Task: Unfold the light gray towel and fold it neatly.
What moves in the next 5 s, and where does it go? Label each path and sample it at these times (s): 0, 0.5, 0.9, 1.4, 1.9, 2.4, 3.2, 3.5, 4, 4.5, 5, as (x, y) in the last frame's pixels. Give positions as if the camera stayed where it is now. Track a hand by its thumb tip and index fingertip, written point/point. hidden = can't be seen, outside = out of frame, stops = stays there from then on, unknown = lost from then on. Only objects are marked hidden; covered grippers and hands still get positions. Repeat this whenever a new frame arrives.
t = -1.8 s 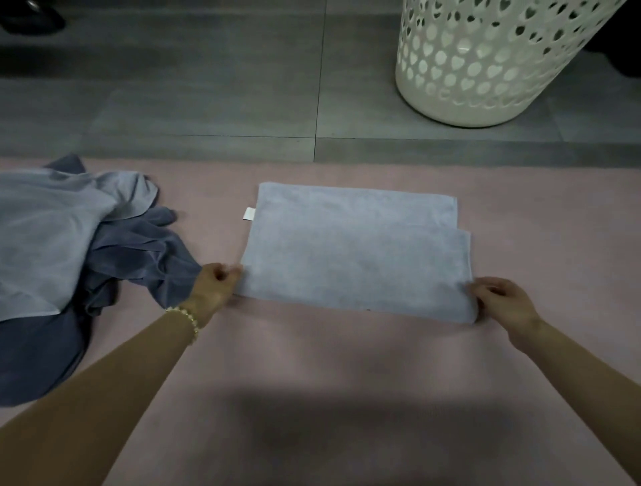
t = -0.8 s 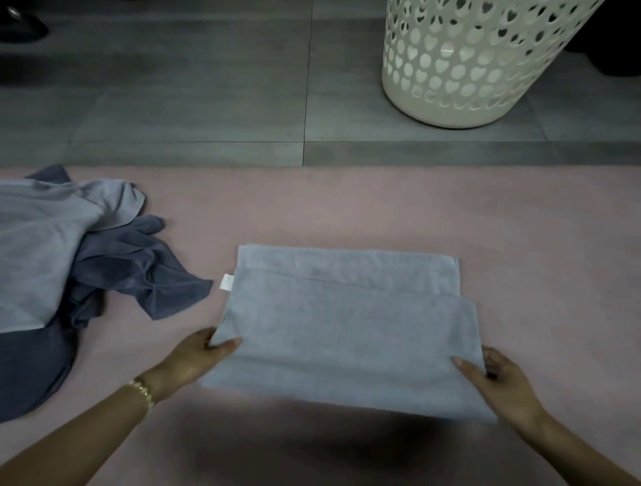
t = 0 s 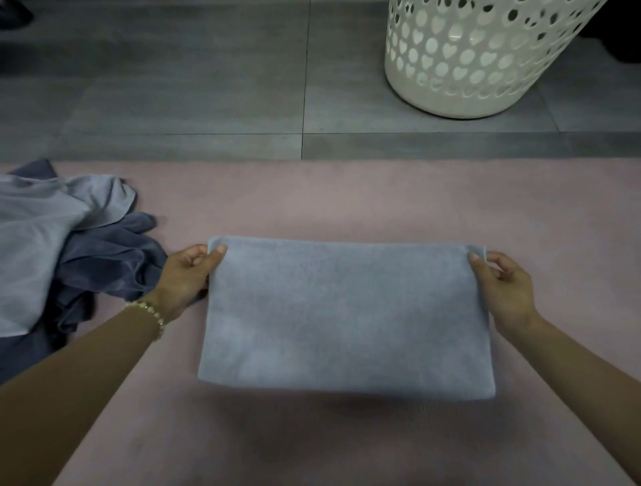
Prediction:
light gray towel with white logo: (348, 318) (343, 314) (343, 317) (343, 316) (398, 313) (411, 318) (415, 324) (418, 330) (351, 263) (361, 301) (358, 299)
left hand: (224, 246)/(224, 260) (300, 335)/(295, 308) (279, 327)/(252, 288) (252, 311)/(239, 307) (385, 296)/(387, 268) (401, 327)/(391, 282) (433, 269)/(408, 253) (440, 303)/(429, 294) (355, 250)/(357, 235) (319, 300)/(299, 262) (343, 363)/(346, 310)
right hand: (474, 255)/(473, 261) (345, 324)/(349, 294) (428, 340)/(440, 307) (433, 340)/(445, 305) (439, 286)/(401, 305) (437, 292)/(440, 298) (458, 314)/(471, 318) (469, 331)/(487, 315) (406, 280)/(382, 286) (421, 312)/(428, 288) (369, 364)/(365, 307)

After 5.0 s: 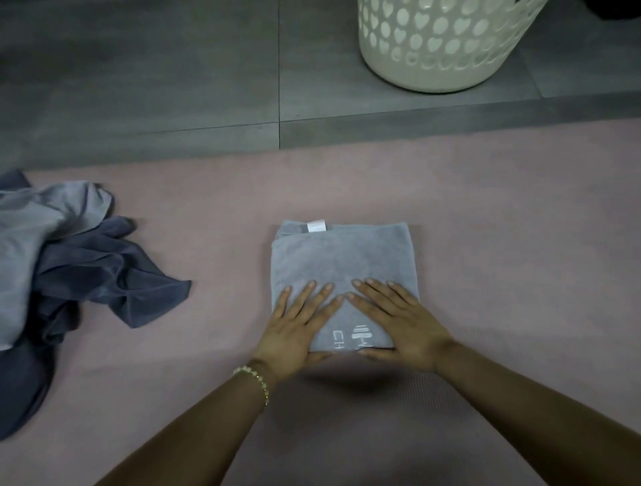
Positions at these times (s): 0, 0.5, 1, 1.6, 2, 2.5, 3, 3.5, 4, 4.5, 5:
light gray towel with white logo: (345, 286) (343, 294) (351, 282) (348, 290) (349, 290) (351, 286) (372, 280) (502, 243) (549, 159) (525, 168) (521, 160)
left hand: (334, 351)/(334, 298) (322, 309)/(290, 314) (295, 251)/(297, 261) (281, 257)/(288, 287) (267, 260)/(270, 280) (334, 289)/(327, 280) (384, 236)/(345, 241) (469, 182)/(442, 178) (452, 206)/(427, 175) (450, 206)/(425, 177) (447, 219)/(426, 188)
right hand: (359, 350)/(352, 294) (367, 321)/(372, 321) (390, 259)/(393, 263) (385, 249)/(398, 246) (343, 291)/(328, 258) (348, 262)/(334, 251) (392, 236)/(382, 233) (557, 218)/(523, 227) (575, 143)/(557, 141) (529, 155)/(528, 163) (504, 202)/(506, 205)

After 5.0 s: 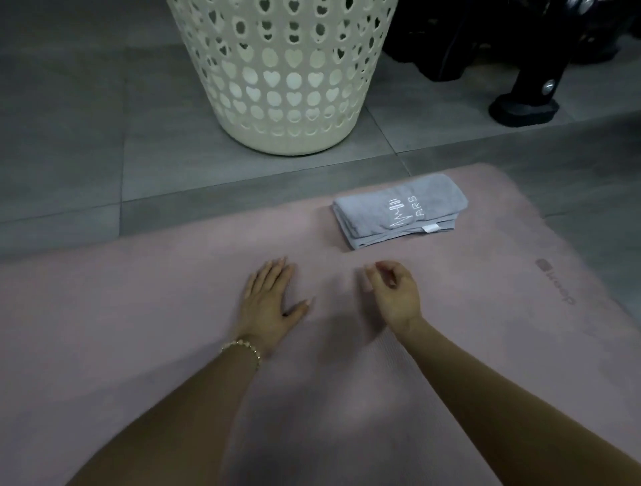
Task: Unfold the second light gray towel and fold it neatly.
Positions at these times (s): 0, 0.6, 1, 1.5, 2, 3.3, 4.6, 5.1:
left hand: (310, 300)/(292, 261) outside outside outside unknown
right hand: (367, 268)/(372, 268) outside/(39, 427) outside outside unknown

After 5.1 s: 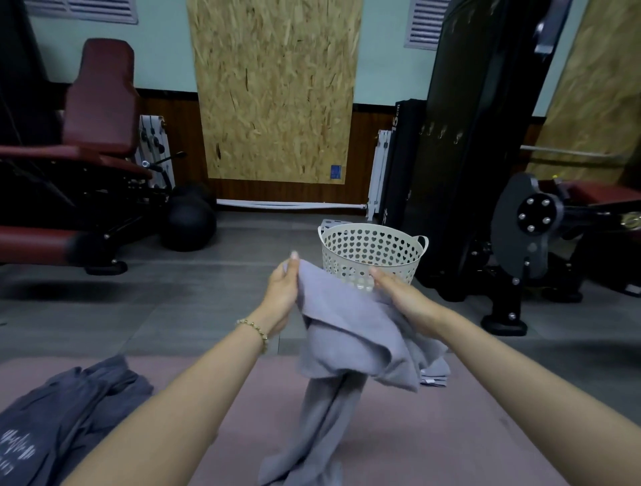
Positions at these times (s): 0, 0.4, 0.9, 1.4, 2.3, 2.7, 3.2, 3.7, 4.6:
light gray towel with white logo: (346, 356) (346, 340) (307, 361) (334, 369) (327, 297) (344, 412) (350, 399) (331, 413) (341, 444)
left hand: (297, 252)/(308, 271) (225, 203)/(233, 228) (327, 219)/(306, 239) (318, 234)/(331, 261) (312, 142)/(317, 162) (327, 315)/(330, 328) (339, 337)/(339, 338) (377, 404)/(373, 396) (304, 424)/(296, 410)
right hand: (367, 270)/(360, 282) (439, 276)/(451, 293) (322, 288)/(335, 304) (318, 278)/(316, 277) (433, 189)/(411, 197) (399, 327)/(396, 331) (399, 354)/(400, 356) (391, 447)/(404, 454) (385, 440)/(396, 424)

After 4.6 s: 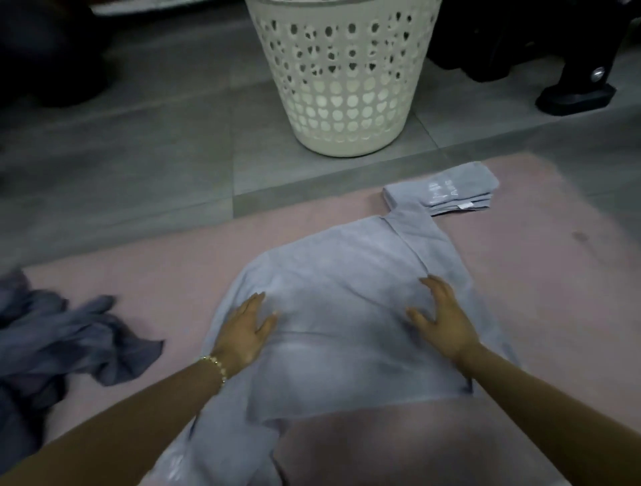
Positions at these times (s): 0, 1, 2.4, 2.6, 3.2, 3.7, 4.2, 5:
light gray towel with white logo: (335, 326) (291, 321) (232, 292) (238, 302) (217, 316) (274, 337) (334, 316) (327, 322)
left hand: (275, 313)/(262, 293) (206, 400)/(216, 389) (74, 388)/(75, 407) (50, 386)/(77, 397) outside/(15, 373) (160, 287)/(187, 286) (336, 318)/(342, 329) (288, 285)/(302, 296)
right hand: (404, 308)/(419, 281) (204, 329)/(203, 319) (177, 350)/(178, 326) (177, 396)/(189, 374) (161, 399)/(170, 405) (314, 315)/(313, 311) (468, 337)/(487, 328) (412, 329)/(421, 309)

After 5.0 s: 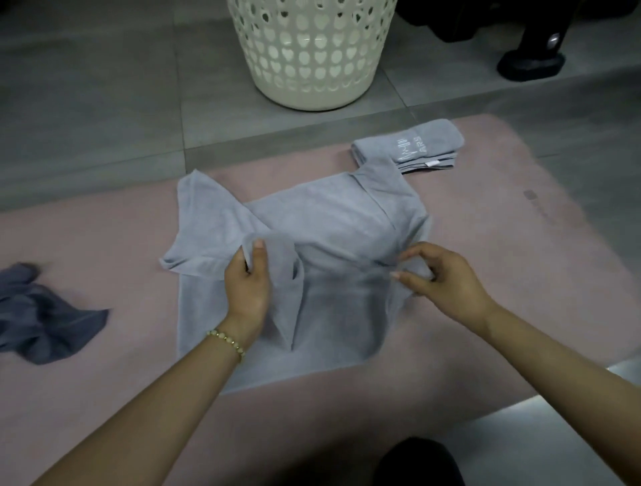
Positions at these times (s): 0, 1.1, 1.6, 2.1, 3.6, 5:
light gray towel with white logo: (301, 276) (185, 296) (201, 293) (198, 297) (228, 300) hidden
left hand: (256, 238)/(272, 249) (162, 246)/(193, 240) (146, 248)/(179, 253) (75, 277)/(101, 298) (231, 302)/(250, 317) unknown
right hand: (389, 276)/(397, 258) (151, 255)/(143, 259) (172, 265)/(184, 253) (209, 282)/(228, 286) (219, 247)/(235, 270) unknown

